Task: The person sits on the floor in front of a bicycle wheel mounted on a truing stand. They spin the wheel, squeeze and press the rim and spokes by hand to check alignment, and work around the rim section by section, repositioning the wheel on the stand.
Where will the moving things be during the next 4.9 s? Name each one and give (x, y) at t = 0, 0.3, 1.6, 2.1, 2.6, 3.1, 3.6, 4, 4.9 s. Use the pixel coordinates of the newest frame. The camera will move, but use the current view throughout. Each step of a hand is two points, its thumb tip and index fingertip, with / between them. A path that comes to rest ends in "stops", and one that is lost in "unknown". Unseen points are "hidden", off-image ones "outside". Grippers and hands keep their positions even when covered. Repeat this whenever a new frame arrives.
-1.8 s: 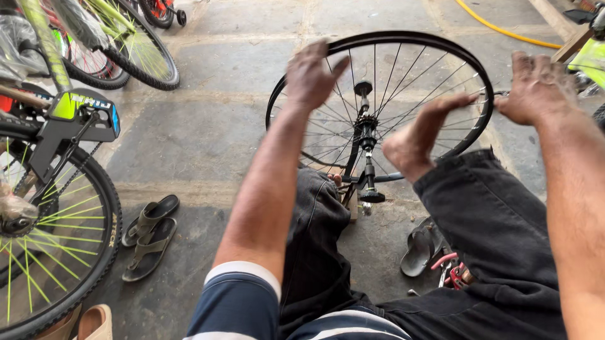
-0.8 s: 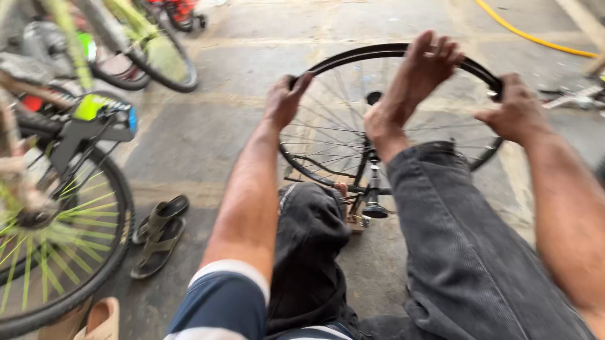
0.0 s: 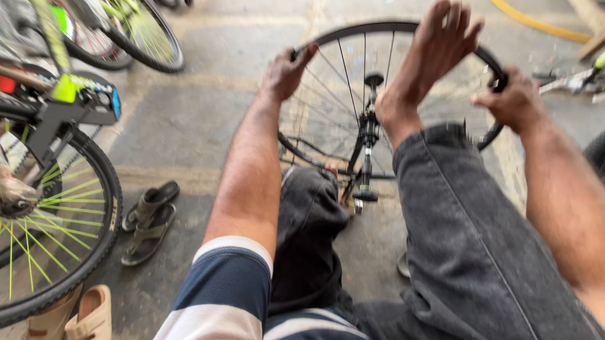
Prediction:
black spoked bicycle wheel with red rim tape: (386, 106) (385, 105) hidden (379, 102) (379, 102) (379, 102) (379, 102) (379, 102) (391, 83)
metal truing stand with wooden base: (350, 170) (350, 170) (350, 170) (350, 161) (351, 167) (351, 167) (351, 167) (351, 167) (351, 158)
left hand: (329, 31)/(305, 50) (323, 37)/(304, 56) (267, 72)/(260, 68) (264, 180)/(261, 179) (284, 191)/(286, 196) (279, 158)/(282, 163) (244, 241)/(242, 245) (247, 231)/(243, 233) (307, 37)/(278, 27)

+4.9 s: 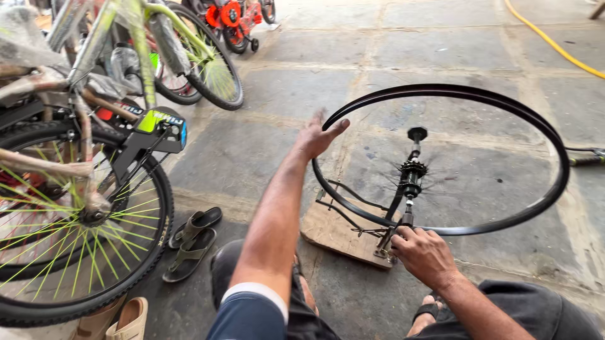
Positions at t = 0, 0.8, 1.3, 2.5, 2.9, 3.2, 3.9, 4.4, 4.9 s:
black spoked bicycle wheel with red rim tape: (435, 161) (429, 162) (427, 170) (462, 207) stops
metal truing stand with wooden base: (383, 225) (402, 243) (400, 233) (409, 218) (409, 227) stops
left hand: (351, 119)/(323, 104) (431, 253)/(409, 237) (394, 193)/(400, 204) (384, 254)/(384, 253) (398, 289)/(398, 270) (401, 287)/(401, 271) stops
right hand: (393, 252)/(398, 242) (484, 216)/(497, 189) (489, 211)/(497, 195) (454, 177)/(457, 173) (434, 266)/(436, 266) (431, 272)/(432, 275) stops

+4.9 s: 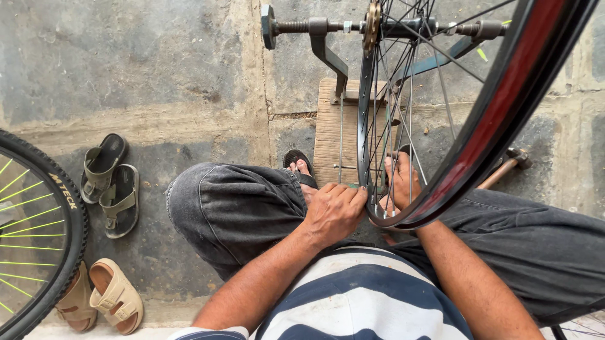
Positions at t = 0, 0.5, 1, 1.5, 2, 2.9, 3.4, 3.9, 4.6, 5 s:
black spoked bicycle wheel with red rim tape: (437, 61) (441, 56) (437, 60) (435, 64) (324, 44) (308, 5) (377, 28) (404, 27) (409, 6) (412, 9)
small round metal spoke wrench: (475, 64) (475, 64) (475, 64) (475, 64) (475, 64) (475, 64) (473, 56) (457, 81) (466, 84) (461, 82)
left hand: (363, 210)/(362, 191) (395, 234)/(379, 203) (367, 208)/(364, 195) (370, 223)/(370, 206) (354, 130)/(354, 112) (362, 132)/(365, 121) (376, 127)/(380, 107) (373, 128)/(366, 111) (375, 116)/(367, 100) (372, 119)/(362, 103)
right hand: (388, 157)/(389, 157) (393, 156)/(396, 147) (393, 154)/(393, 146) (391, 154)/(391, 147) (561, 199)/(582, 192) (537, 129)/(542, 120) (444, 54)/(457, 38) (472, 73)/(470, 43) (515, 45)/(464, 38) (486, 53)/(458, 45)

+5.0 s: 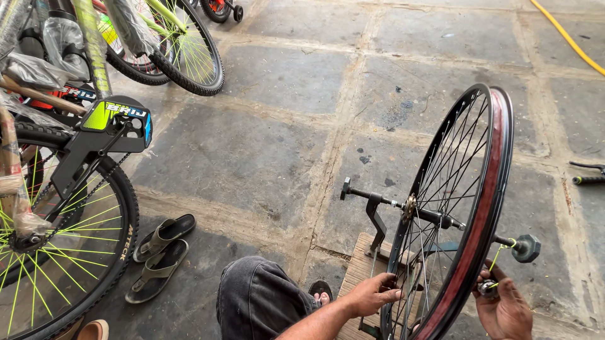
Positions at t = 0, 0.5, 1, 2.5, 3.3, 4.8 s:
black spoked bicycle wheel with red rim tape: (446, 217) (447, 219) (425, 220) (495, 237) (494, 237) (488, 226)
small round metal spoke wrench: (488, 287) (488, 279) (489, 286) (414, 330) (405, 324) hidden
left hand: (404, 293)/(397, 276) (405, 292)/(396, 275) (406, 299)/(404, 281) (414, 300)/(415, 295) (415, 299)/(417, 294) outside/(425, 337)
right hand: (510, 272)/(485, 257) (497, 252)/(492, 251) (505, 274)/(494, 265) (415, 331)/(415, 316) (415, 329)/(412, 325) outside

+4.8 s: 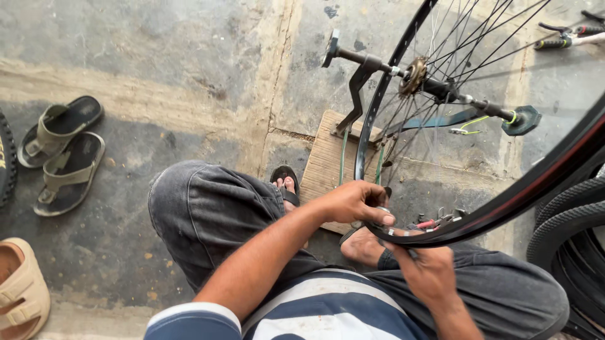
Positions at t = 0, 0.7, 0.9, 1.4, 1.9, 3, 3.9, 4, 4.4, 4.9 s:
black spoked bicycle wheel with red rim tape: (463, 94) (459, 100) (455, 102) (452, 104) (453, 103) (473, 90) (460, 91) (457, 93) (455, 99) (456, 102)
small round metal spoke wrench: hidden hidden (377, 219) (376, 211) (374, 212) (386, 222) (384, 212) (381, 209) (375, 200) (378, 208)
left hand: (393, 222)/(387, 210) (389, 227)/(378, 209) (379, 199)/(371, 186) (384, 195)/(383, 186) (386, 201)/(384, 192) (390, 220)/(394, 211) (389, 226)/(393, 214) (384, 218)/(383, 201) (378, 211)/(377, 198) (387, 217)/(380, 207)
right hand: (390, 241)/(392, 230) (396, 227)/(390, 212) (387, 223)/(379, 205) (379, 217)/(378, 198) (384, 219)/(387, 212) (392, 241)/(396, 233) (390, 238)/(393, 229) (385, 237)/(389, 228) (398, 243)/(404, 232) (396, 243)/(400, 234)

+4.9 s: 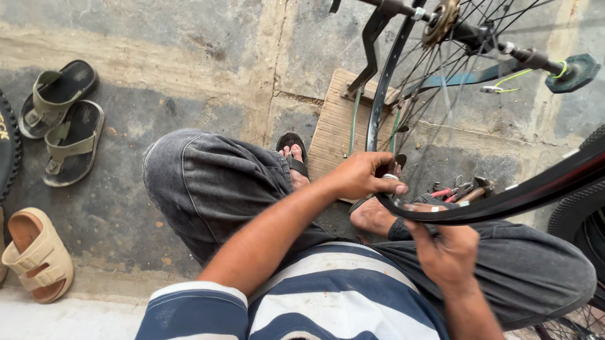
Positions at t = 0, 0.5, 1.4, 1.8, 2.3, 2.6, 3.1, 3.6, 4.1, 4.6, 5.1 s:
black spoked bicycle wheel with red rim tape: (492, 52) (492, 56) (494, 49) (490, 50) (491, 48) (483, 45) (470, 54) (468, 65) (464, 68) (464, 68) (470, 67)
small round metal spoke wrench: (390, 178) (396, 188) (394, 185) (378, 161) (394, 181) (386, 166) hidden hidden hidden hidden hidden
left hand: (400, 188)/(394, 176) (398, 197)/(408, 188) (398, 201)/(407, 192) (387, 170)/(385, 154) (393, 189)/(399, 179) (401, 178)/(393, 162) (380, 182)/(379, 167) (398, 156)/(397, 143) (371, 204)/(376, 189) (368, 205)/(375, 190) (384, 218)/(385, 201)
right hand: (410, 217)/(414, 207) (425, 225)/(431, 211) (406, 219)/(409, 207) (413, 219)/(419, 207) (415, 217)/(417, 204) (393, 209)/(394, 194) (415, 181)/(402, 175) (382, 152)/(385, 145) (411, 166)/(400, 163) (388, 173)/(383, 173) (398, 166)/(391, 165)

